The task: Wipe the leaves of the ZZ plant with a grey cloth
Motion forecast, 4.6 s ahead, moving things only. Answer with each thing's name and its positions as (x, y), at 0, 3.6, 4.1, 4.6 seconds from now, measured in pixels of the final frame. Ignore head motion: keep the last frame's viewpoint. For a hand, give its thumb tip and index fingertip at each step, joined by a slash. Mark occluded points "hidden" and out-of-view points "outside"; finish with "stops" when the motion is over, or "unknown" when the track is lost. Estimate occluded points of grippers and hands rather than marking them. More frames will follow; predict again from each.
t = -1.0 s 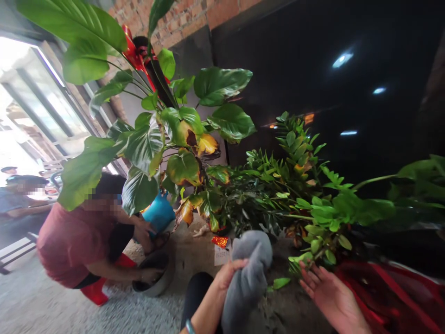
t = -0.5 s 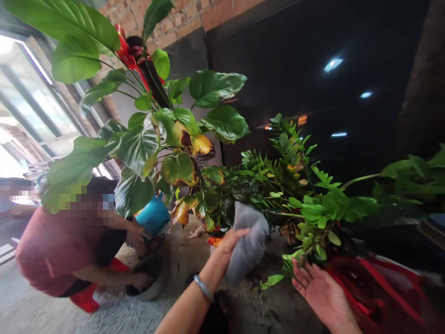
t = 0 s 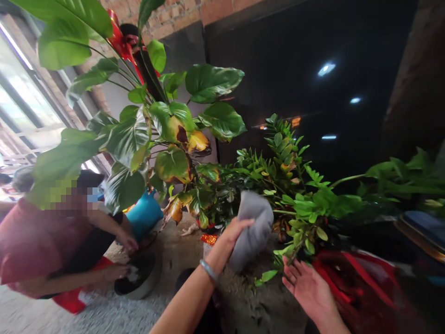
grey cloth: (252, 229) (216, 203) (241, 200) (245, 208)
left hand: (255, 224)/(255, 220) (218, 202)/(217, 203) (242, 194)/(243, 193) (244, 205)/(245, 200)
right hand: (298, 264)/(296, 261) (307, 274)/(300, 264) (302, 270)/(296, 260) (295, 260)/(290, 256)

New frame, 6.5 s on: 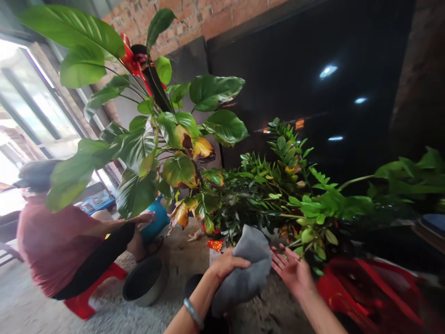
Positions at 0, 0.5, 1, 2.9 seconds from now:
grey cloth: (247, 268) (242, 267) (236, 265) (214, 222)
left hand: (247, 259)/(249, 253) (240, 262)/(239, 255) (235, 248)/(240, 242) (215, 223)/(216, 222)
right hand: (284, 249)/(281, 245) (281, 248)/(282, 246) (294, 264)/(290, 261) unknown

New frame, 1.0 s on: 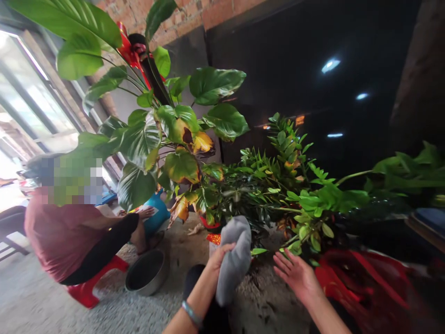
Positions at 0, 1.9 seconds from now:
grey cloth: (235, 257) (214, 216)
left hand: (234, 241)/(239, 235) (214, 217)/(216, 216)

